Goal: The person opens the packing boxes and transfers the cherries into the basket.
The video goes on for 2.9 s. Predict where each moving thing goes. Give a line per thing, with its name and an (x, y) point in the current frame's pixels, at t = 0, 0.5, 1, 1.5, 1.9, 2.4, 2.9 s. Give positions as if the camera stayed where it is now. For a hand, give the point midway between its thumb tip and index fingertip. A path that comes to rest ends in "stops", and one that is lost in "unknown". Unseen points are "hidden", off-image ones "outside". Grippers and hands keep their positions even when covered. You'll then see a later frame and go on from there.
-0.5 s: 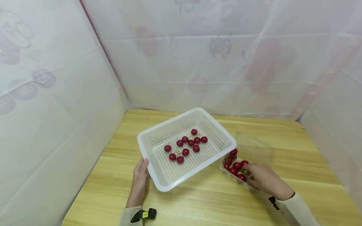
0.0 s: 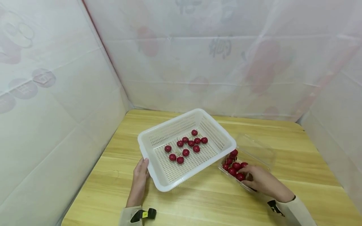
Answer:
red cherry: (241, 176) (245, 170) (253, 162) (257, 144) (238, 132) (215, 128) hidden
right hand: (243, 181) (244, 171) (255, 164) (258, 146) (240, 133) (215, 131) unknown

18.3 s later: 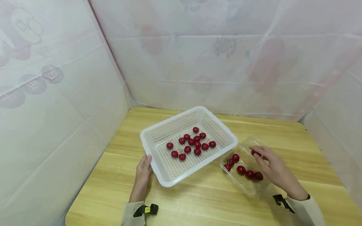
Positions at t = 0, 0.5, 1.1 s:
red cherry: (256, 153) (229, 131) hidden
right hand: (256, 153) (229, 134) unknown

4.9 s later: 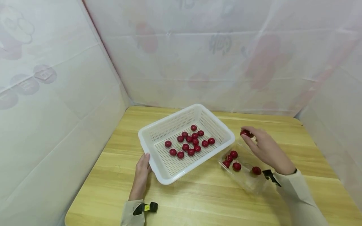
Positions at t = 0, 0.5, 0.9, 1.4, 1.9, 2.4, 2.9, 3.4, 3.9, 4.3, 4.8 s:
red cherry: (246, 133) (209, 129) (199, 139) (199, 145) (201, 149) stops
red cherry: (256, 171) (256, 171) (256, 171) (256, 171) (256, 171) (254, 169) (248, 169) (249, 163) (246, 137) (217, 127) hidden
right hand: (245, 134) (208, 131) (200, 145) (199, 147) (233, 142) (253, 171) (250, 175) (248, 165) (245, 138) (217, 128) unknown

